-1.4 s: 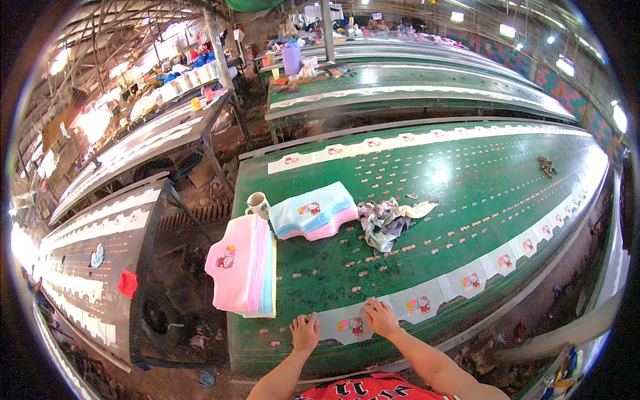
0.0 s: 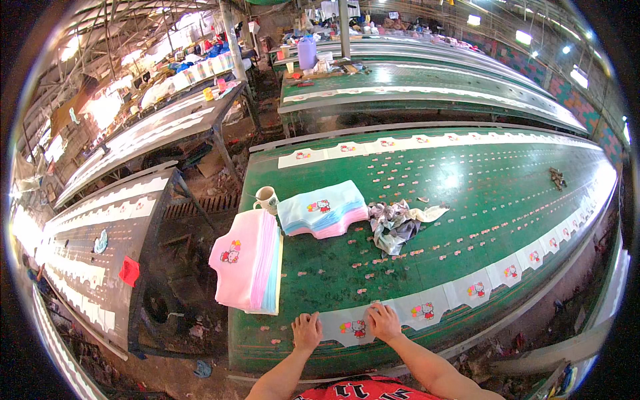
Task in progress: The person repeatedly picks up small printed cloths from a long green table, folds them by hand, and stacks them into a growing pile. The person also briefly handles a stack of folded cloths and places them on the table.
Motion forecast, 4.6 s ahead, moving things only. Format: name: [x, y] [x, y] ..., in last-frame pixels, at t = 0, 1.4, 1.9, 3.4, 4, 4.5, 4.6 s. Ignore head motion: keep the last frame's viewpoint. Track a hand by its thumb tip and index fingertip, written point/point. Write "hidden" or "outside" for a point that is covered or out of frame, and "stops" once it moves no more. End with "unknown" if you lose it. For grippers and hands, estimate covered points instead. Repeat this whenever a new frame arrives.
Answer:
white cartoon-printed cloth: [351, 327] [351, 327] [351, 328] [335, 321] stops
left hand: [319, 322]/[317, 314] [316, 320]/[313, 317] [322, 334]/[322, 327] [291, 311]/[291, 310] [285, 314]/[286, 314] stops
right hand: [370, 318]/[370, 310] [371, 317]/[370, 309] [370, 315]/[368, 299] [372, 299]/[374, 296] stops

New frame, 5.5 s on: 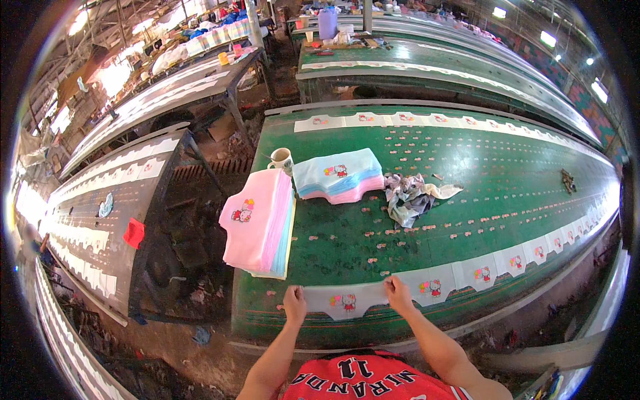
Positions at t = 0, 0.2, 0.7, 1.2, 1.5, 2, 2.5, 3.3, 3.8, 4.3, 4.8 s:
white cartoon-printed cloth: [343, 300] [341, 272] [343, 256] stops
white cartoon-printed cloth: [429, 286] [429, 286] [429, 286] [429, 286] [429, 286] [429, 286] [423, 287] [417, 257] [411, 245] stops
left hand: [300, 288]/[298, 289] [299, 261]/[298, 262] [304, 250]/[299, 246] [314, 292]/[304, 282] [325, 301]/[320, 290] [377, 289]/[376, 282] [386, 285]/[384, 280] [370, 259]/[369, 253] [370, 247]/[365, 240] [423, 270]/[421, 264] [437, 273]/[437, 270]
right hand: [385, 284]/[386, 281] [382, 256]/[384, 254] [380, 243]/[384, 241] [400, 278]/[402, 276] [408, 293]/[409, 292] [438, 278]/[440, 273] [435, 275]/[436, 271] [434, 248]/[434, 239] [438, 236]/[438, 227] [473, 251]/[473, 245] [475, 262]/[475, 252]

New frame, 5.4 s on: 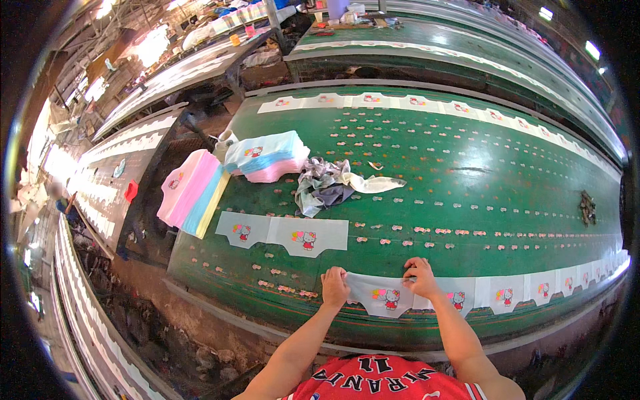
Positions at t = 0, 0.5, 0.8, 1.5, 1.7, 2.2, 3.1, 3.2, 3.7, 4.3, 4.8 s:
white cartoon-printed cloth: [380, 294] [374, 257] [379, 240] stops
white cartoon-printed cloth: [453, 296] [453, 296] [453, 296] [453, 296] [453, 296] [453, 296] [450, 281] [449, 268] [445, 244] stops
left hand: [344, 275]/[343, 273] [335, 241]/[331, 236] [340, 225]/[336, 218] [366, 286]/[366, 279] [375, 291]/[375, 285] [411, 288]/[410, 281] [406, 267]/[406, 262] [403, 254]/[401, 249] [402, 238]/[400, 228] [420, 292]/[423, 287] [440, 298]/[443, 293]
right hand: [404, 284]/[405, 277] [411, 246]/[412, 243] [415, 230]/[416, 226] [421, 289]/[425, 280] [429, 296]/[434, 287] [459, 290]/[459, 283] [463, 270]/[463, 265] [467, 257]/[467, 249] [470, 235]/[471, 226] [474, 277]/[476, 268] [488, 292]/[491, 285]

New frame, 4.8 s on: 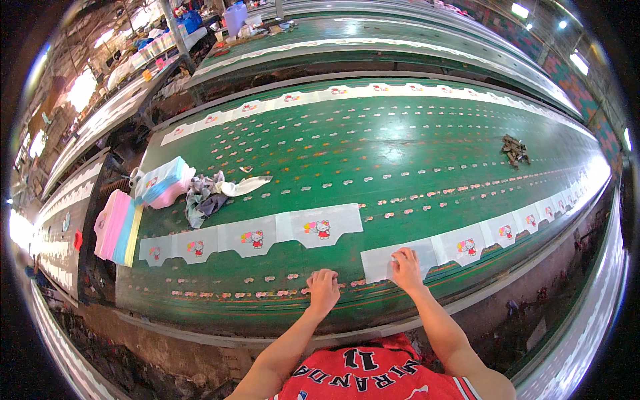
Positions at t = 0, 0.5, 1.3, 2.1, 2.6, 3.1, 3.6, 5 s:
white cartoon-printed cloth: [398, 263] [401, 264] [396, 236] [388, 217] stops
white cartoon-printed cloth: [465, 246] [465, 246] [465, 246] [465, 246] [465, 246] [463, 245] [457, 231] [439, 207]
left hand: [335, 280]/[335, 275] [357, 265]/[352, 257] [346, 233]/[341, 230] [370, 247]/[369, 240] [408, 262]/[409, 259] [420, 253]/[419, 245] [412, 233]/[409, 228] [465, 237]/[463, 232]
right hand: [394, 264]/[394, 256] [419, 250]/[418, 242] [420, 222]/[418, 216] [426, 225]/[427, 215] [458, 244]/[460, 235] [466, 237]/[465, 230] [462, 221]/[463, 218] [496, 220]/[494, 215]

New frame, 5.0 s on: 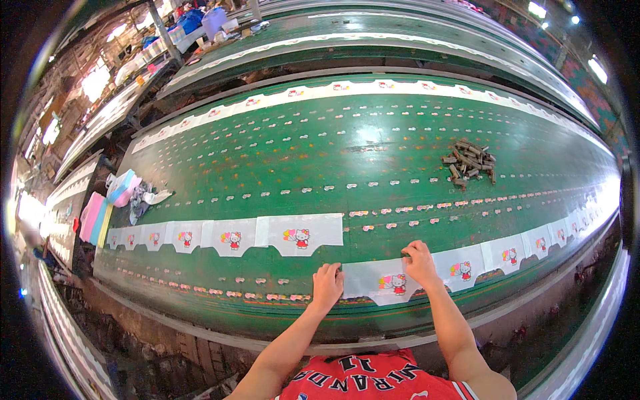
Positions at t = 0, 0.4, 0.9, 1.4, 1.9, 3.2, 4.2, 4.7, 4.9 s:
white cartoon-printed cloth: [383, 281] [389, 282] [386, 282] [387, 284] [379, 246] [376, 231] stops
left hand: [341, 274]/[339, 269] [343, 273]/[342, 271] [342, 274]/[342, 273] [342, 277]/[343, 276] [332, 238]/[328, 233] [344, 274]/[341, 264] [404, 272]/[402, 263] [412, 265]/[409, 261] [417, 270]/[417, 268]
right hand: [407, 260]/[405, 252] [403, 265]/[403, 254] [403, 264]/[404, 255] [409, 263]/[409, 260] [407, 229]/[405, 215] [418, 252]/[417, 241] [457, 250]/[456, 241] [464, 252]/[464, 243] [467, 254]/[466, 249]

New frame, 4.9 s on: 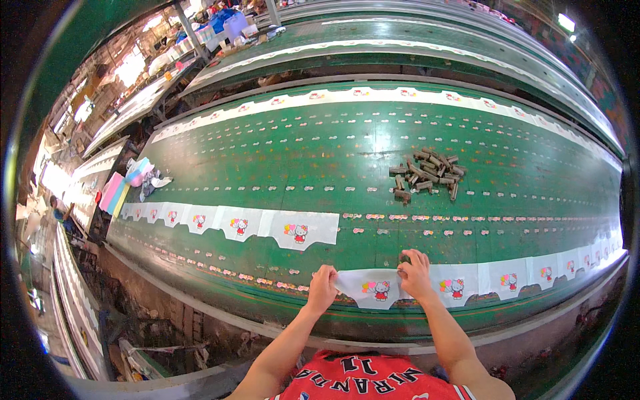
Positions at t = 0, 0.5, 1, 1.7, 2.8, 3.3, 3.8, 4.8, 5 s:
white cartoon-printed cloth: [371, 287] [367, 240] stops
white cartoon-printed cloth: [451, 285] [451, 285] [451, 285] [451, 285] [447, 285] [447, 269] [436, 235] stops
left hand: [334, 276]/[333, 273] [328, 227]/[325, 220] [333, 244]/[328, 233] [358, 279]/[356, 271] [401, 279]/[401, 275] [407, 259]/[403, 253] [393, 224]/[384, 215] [434, 292]/[432, 286] [453, 288]/[451, 281]
right hand: [401, 273]/[401, 267] [404, 230]/[406, 223] [416, 238]/[419, 228] [443, 282]/[447, 275] [464, 273]/[467, 266] [468, 260]/[471, 257] [466, 221]/[466, 214] [497, 281]/[499, 276] [507, 276]/[508, 272]

